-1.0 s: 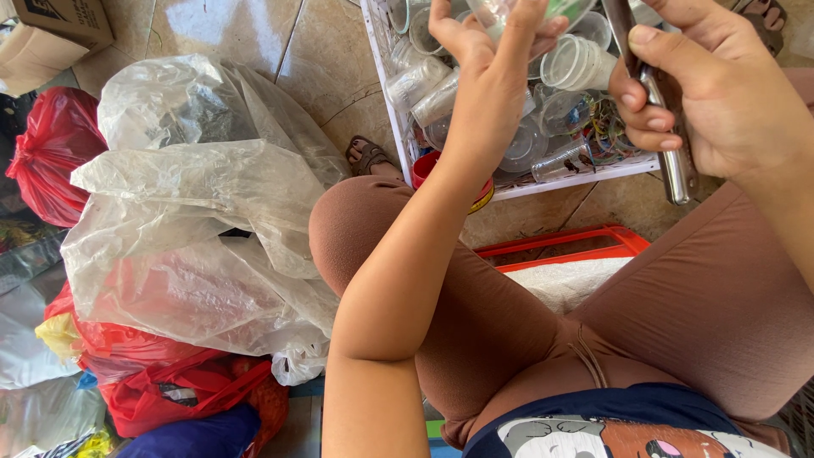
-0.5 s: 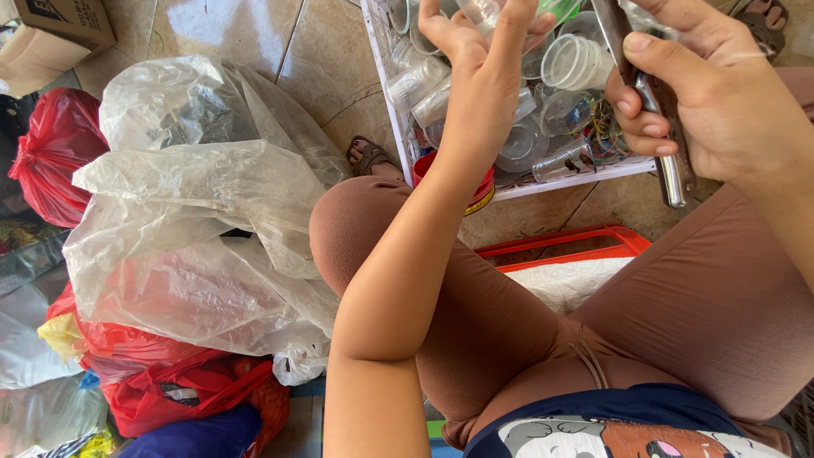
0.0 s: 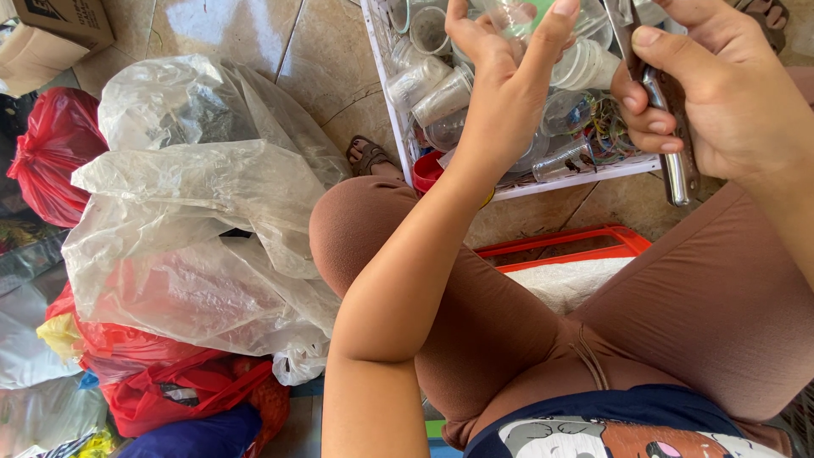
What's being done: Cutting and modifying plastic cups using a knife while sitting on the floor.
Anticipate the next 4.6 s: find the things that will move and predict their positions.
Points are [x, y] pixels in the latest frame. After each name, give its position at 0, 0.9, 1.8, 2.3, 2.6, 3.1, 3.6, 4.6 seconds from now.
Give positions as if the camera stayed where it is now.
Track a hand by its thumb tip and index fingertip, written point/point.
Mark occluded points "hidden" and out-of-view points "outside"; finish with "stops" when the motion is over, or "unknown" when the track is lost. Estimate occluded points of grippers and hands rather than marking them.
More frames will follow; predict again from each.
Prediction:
clear plastic cup with green label: [541, 18] [536, 9] [560, 17] [539, 9] [555, 17] [556, 23] [550, 23] [556, 20]
left hand: [559, 24]/outside [527, 10]/outside [552, 18]/outside [541, 11]/outside [569, 22]/outside [572, 24]/outside [512, 13]/outside [538, 18]/outside
right hand: [640, 39]/[614, 6] [651, 29]/[614, 41] [650, 21]/[633, 38] [645, 32]/[625, 46] [649, 30]/[631, 44] [646, 26]/[629, 40] [639, 33]/[621, 48] [642, 31]/[621, 46]

